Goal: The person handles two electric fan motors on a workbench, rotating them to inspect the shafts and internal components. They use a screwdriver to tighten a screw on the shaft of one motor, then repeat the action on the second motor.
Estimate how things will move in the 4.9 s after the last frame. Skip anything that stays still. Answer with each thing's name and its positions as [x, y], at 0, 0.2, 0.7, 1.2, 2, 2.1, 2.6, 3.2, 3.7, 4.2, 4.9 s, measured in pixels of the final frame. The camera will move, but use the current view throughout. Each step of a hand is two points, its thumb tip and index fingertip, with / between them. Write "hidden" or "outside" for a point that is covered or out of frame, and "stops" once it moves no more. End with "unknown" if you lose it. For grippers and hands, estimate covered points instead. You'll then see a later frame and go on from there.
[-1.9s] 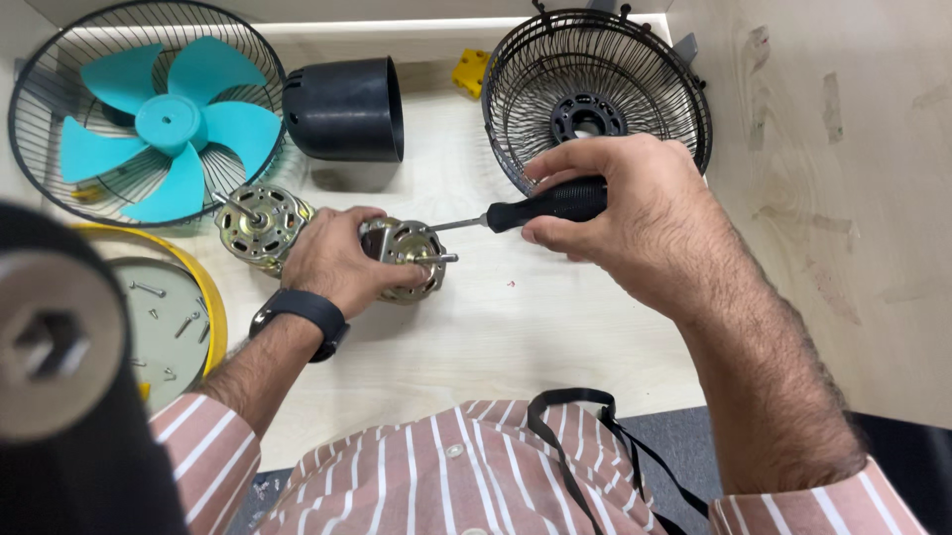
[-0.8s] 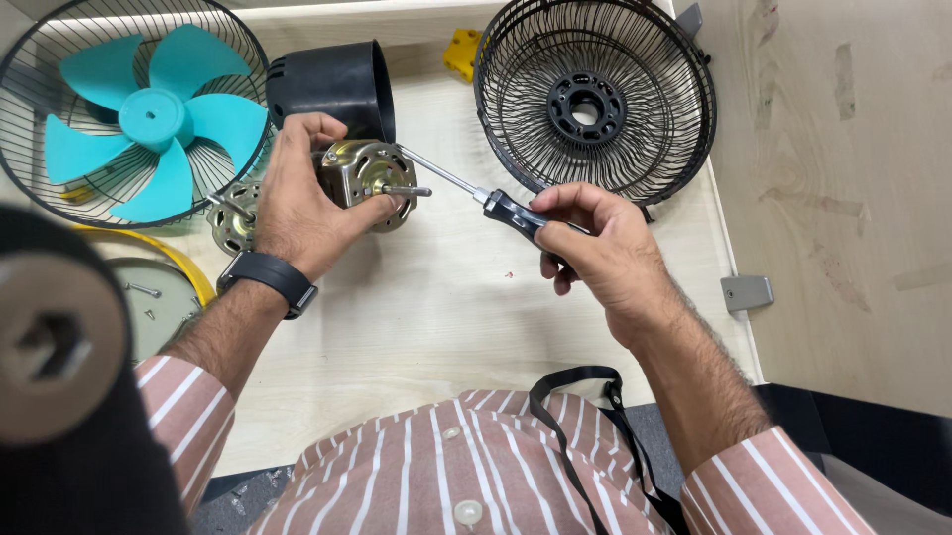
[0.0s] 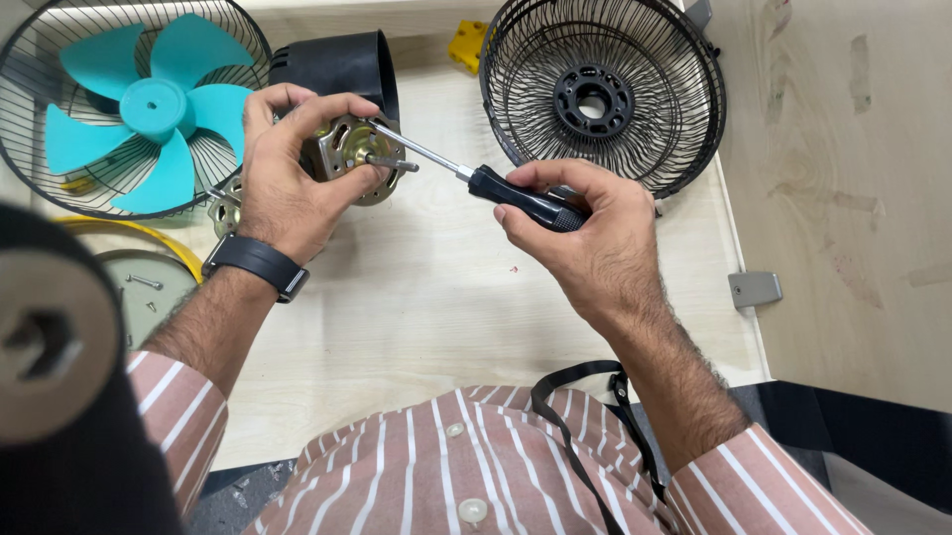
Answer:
metal fan motor with shaft: [351, 158] [350, 165] [351, 169] [346, 176] [381, 209] [382, 206] [386, 221] stops
black-handled screwdriver: [485, 183] [485, 189] [482, 190] [479, 209] [507, 234] [502, 235] [500, 259] [500, 271] [503, 270] [497, 268] [496, 275]
left hand: [381, 179]/[368, 118] [380, 182]/[368, 124] [376, 190]/[371, 129] [369, 200]/[370, 135] [405, 245]/[405, 179] [405, 247]/[392, 162] [398, 274]/[414, 197] [392, 265]/[424, 222] stops
right hand: [503, 217]/[513, 186] [503, 217]/[515, 188] [501, 212]/[516, 184] [491, 233]/[504, 211] [519, 262]/[534, 235] [512, 263]/[530, 234] [511, 285]/[523, 254] [516, 289]/[524, 295] [516, 293]/[531, 275] [512, 298]/[524, 283] [511, 304]/[526, 287]

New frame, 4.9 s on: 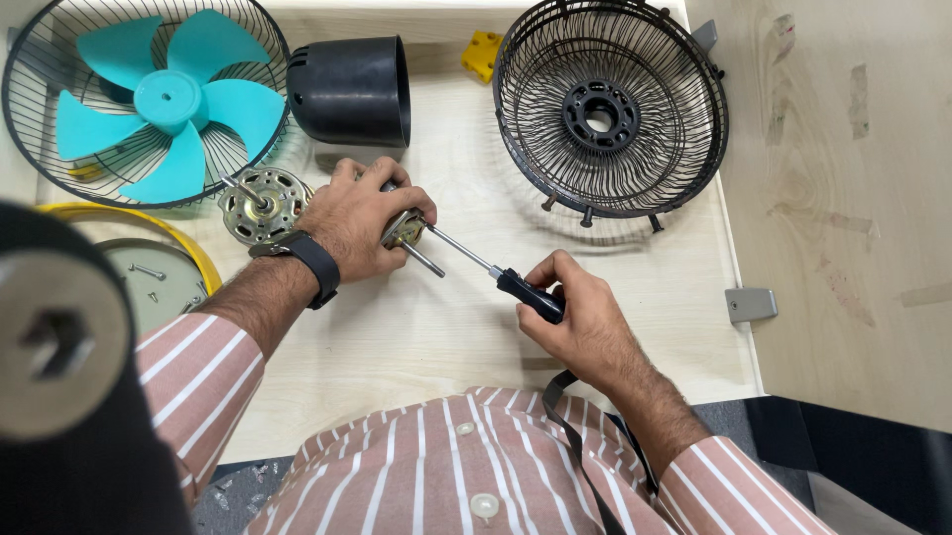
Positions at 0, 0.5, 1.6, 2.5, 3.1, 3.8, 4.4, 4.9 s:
right hand: [516, 306]/[530, 290] [516, 285]/[521, 296] [519, 297]/[531, 279] [512, 284]/[522, 283] [518, 282]/[533, 277] [518, 286]/[529, 281] [508, 313]/[517, 286] [515, 293]/[526, 274]

